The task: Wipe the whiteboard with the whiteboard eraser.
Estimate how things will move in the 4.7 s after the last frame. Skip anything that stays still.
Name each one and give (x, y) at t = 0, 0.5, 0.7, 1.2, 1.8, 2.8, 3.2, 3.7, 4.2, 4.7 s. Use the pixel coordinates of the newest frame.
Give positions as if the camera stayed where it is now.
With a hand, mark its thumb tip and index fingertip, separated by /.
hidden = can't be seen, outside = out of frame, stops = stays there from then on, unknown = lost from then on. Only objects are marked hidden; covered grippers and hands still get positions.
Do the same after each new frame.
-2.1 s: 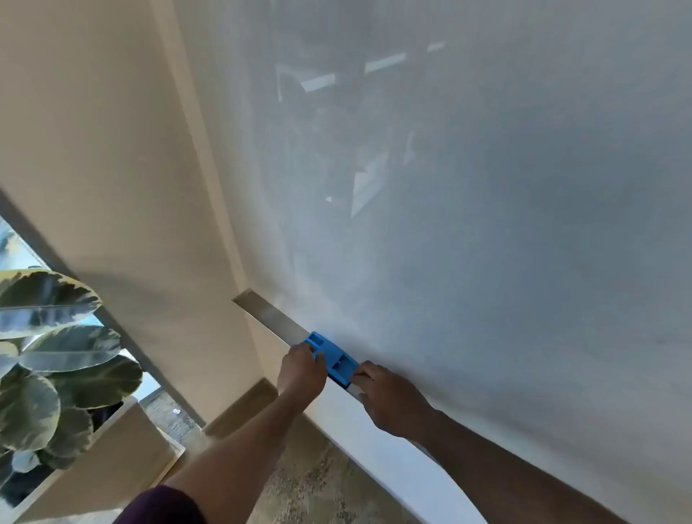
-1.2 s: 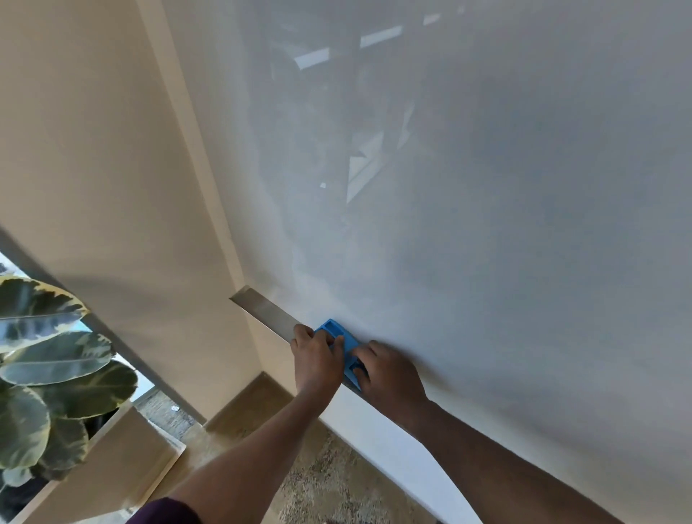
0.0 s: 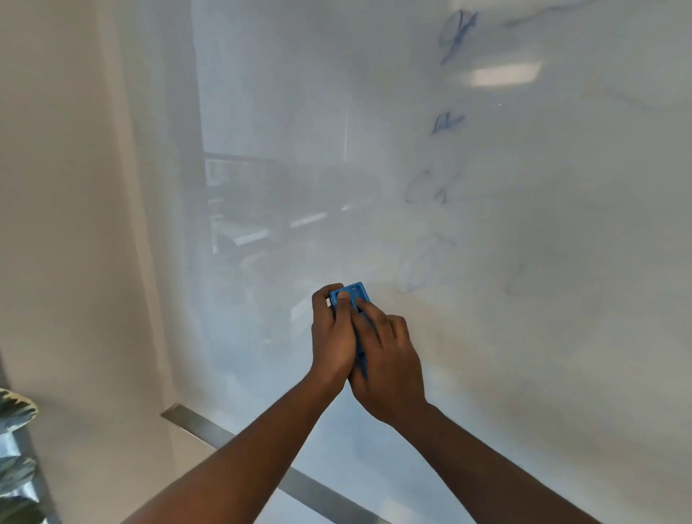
blue whiteboard eraser: (356, 324) (409, 188) (434, 156) (481, 1) (426, 58) outside outside outside outside outside
left hand: (341, 290)/(345, 282) (371, 186)/(368, 165) (360, 162)/(356, 126) (380, 128)/(371, 76) (377, 131)/(369, 80) (424, 116)/(418, 58) (460, 106)/(455, 44) (539, 83)/(533, 12) (563, 94)/(555, 27) (623, 83)/(613, 9)
right hand: (351, 344)/(356, 301) (400, 201)/(404, 166) (430, 170)/(443, 118) (462, 52)/outside (433, 89)/(450, 29) (528, 54)/outside outside outside outside outside

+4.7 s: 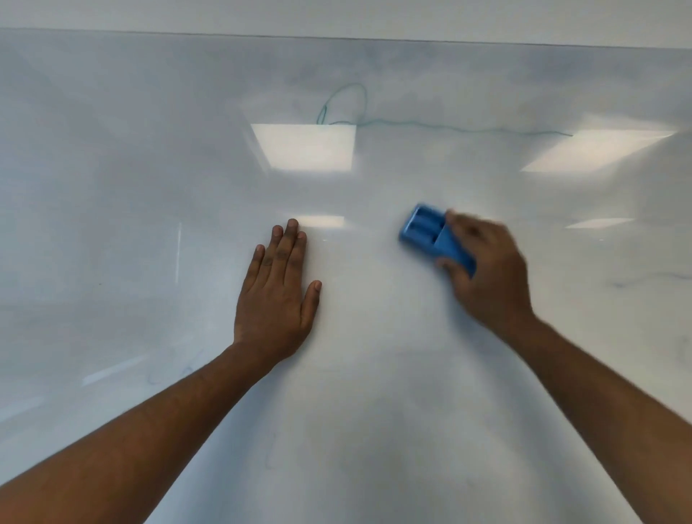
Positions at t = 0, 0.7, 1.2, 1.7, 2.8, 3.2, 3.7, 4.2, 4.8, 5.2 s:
blue whiteboard eraser: (444, 241) (419, 151) (406, 87) (322, 92) (492, 123) (495, 123) (584, 126) (670, 128) outside outside
left hand: (310, 279)/(293, 232) (317, 235)/(288, 189) (300, 235)/(280, 184) (295, 238)/(275, 187) (313, 224)/(296, 177) (395, 227)/(383, 180) (430, 223)/(418, 171) (510, 230)/(491, 183) (628, 233)/(607, 188) (679, 229)/(655, 183)
right hand: (444, 256)/(453, 214) (415, 162)/(443, 117) (403, 103)/(437, 63) (311, 120)/(327, 72) (478, 134)/(519, 100) (486, 146)/(511, 102) (566, 144)/(606, 111) (650, 142)/outside outside outside

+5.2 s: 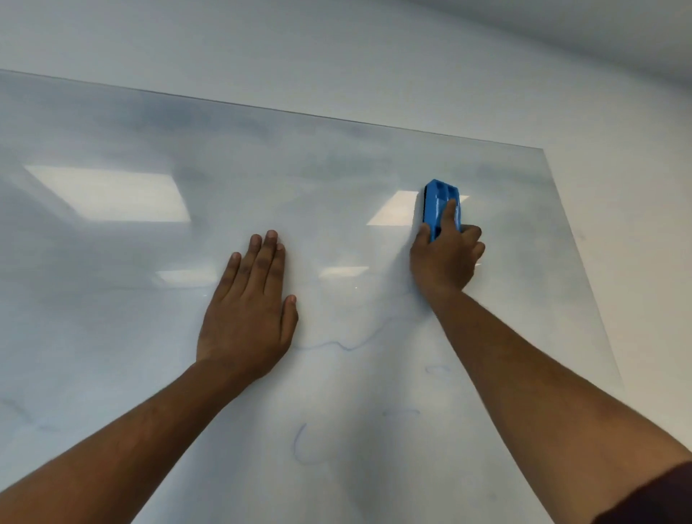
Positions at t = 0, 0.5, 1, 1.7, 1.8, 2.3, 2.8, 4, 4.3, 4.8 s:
blue whiteboard eraser: (442, 213) (402, 275) (296, 353) (228, 319) (90, 352) outside (112, 312) (191, 271) (162, 291) outside
left hand: (287, 296)/(272, 245) (218, 342)/(203, 285) (158, 381)/(149, 313) outside outside outside outside (2, 406)/outside outside outside
right hand: (429, 228)/(458, 204) (378, 306)/(395, 269) (299, 377)/(307, 331) (188, 345)/(222, 305) (84, 388)/(104, 334) (16, 353)/(28, 295) (109, 343)/(125, 289) (184, 300)/(201, 251) (143, 336)/(159, 284) outside/(9, 381)

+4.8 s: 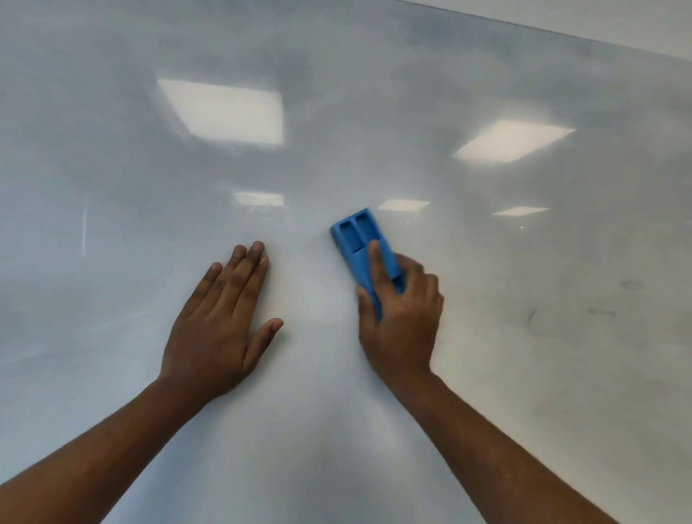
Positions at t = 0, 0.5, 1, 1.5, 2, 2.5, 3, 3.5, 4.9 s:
blue whiteboard eraser: (369, 258) (265, 335) (281, 399) (374, 368) (463, 343) (554, 318) (661, 297) (671, 250) (494, 151)
left hand: (273, 311)/(255, 253) (182, 341)/(165, 282) (202, 356)/(187, 297) (286, 354)/(273, 299) (341, 367)/(334, 314) (438, 355)/(424, 302) (506, 340)/(492, 292) (495, 311)/(479, 260) (381, 272)/(359, 219)
right hand: (368, 284)/(386, 244) (283, 357)/(274, 323) (299, 414)/(281, 383) (401, 372)/(411, 331) (462, 367)/(488, 331) (558, 335)/(598, 310) (643, 312)/(684, 296) (640, 265)/(679, 256) (470, 173)/(516, 143)

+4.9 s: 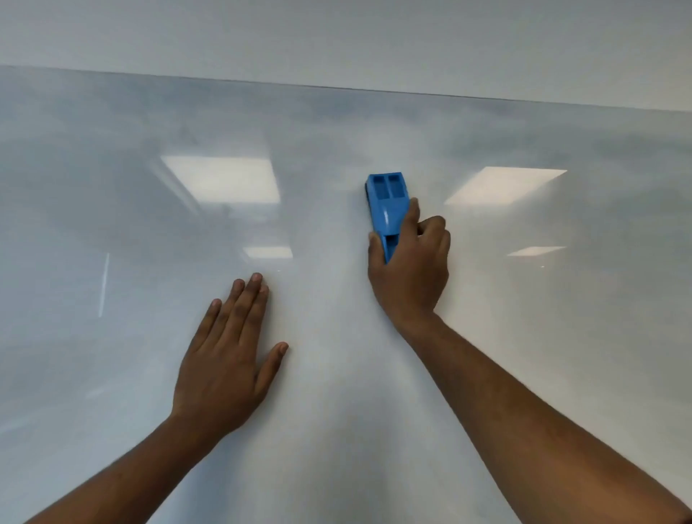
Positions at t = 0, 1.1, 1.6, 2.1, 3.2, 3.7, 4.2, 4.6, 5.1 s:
blue whiteboard eraser: (390, 214) (198, 277) (149, 297) outside outside outside outside outside outside
left hand: (274, 344)/(252, 289) (49, 400)/(41, 341) outside outside outside outside outside outside outside
right hand: (370, 237)/(413, 205) (189, 307)/(227, 266) (130, 304)/(177, 274) outside outside outside outside outside outside

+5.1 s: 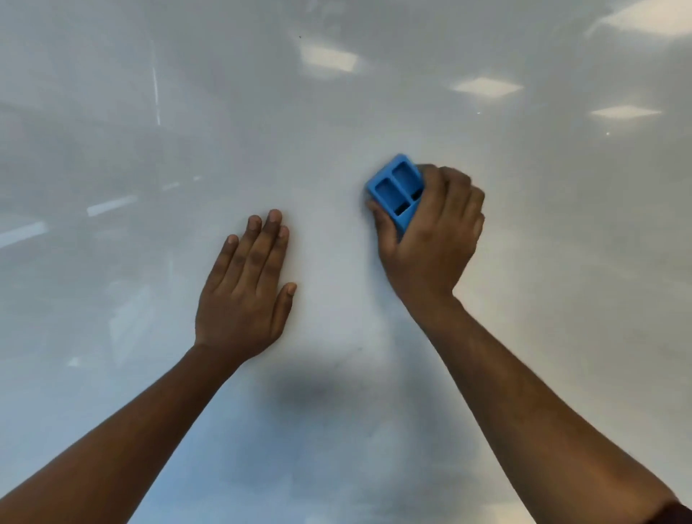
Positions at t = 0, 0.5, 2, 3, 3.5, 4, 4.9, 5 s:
blue whiteboard eraser: (411, 204) (429, 317) (314, 465) (432, 375) (544, 321) (417, 469) (458, 468) (511, 439)
left hand: (285, 275)/(272, 223) (269, 353)/(265, 312) (257, 407)/(257, 370) (353, 323)/(371, 286) (354, 330)/(376, 296) (374, 344)/(385, 307) (373, 347)/(389, 313) (373, 347)/(390, 312)
right hand: (382, 190)/(429, 172) (394, 308)/(427, 284) (296, 468)/(278, 459) (418, 382)/(435, 347) (536, 319)/(576, 295) (418, 475)/(405, 447) (471, 462)/(444, 447) (513, 442)/(505, 410)

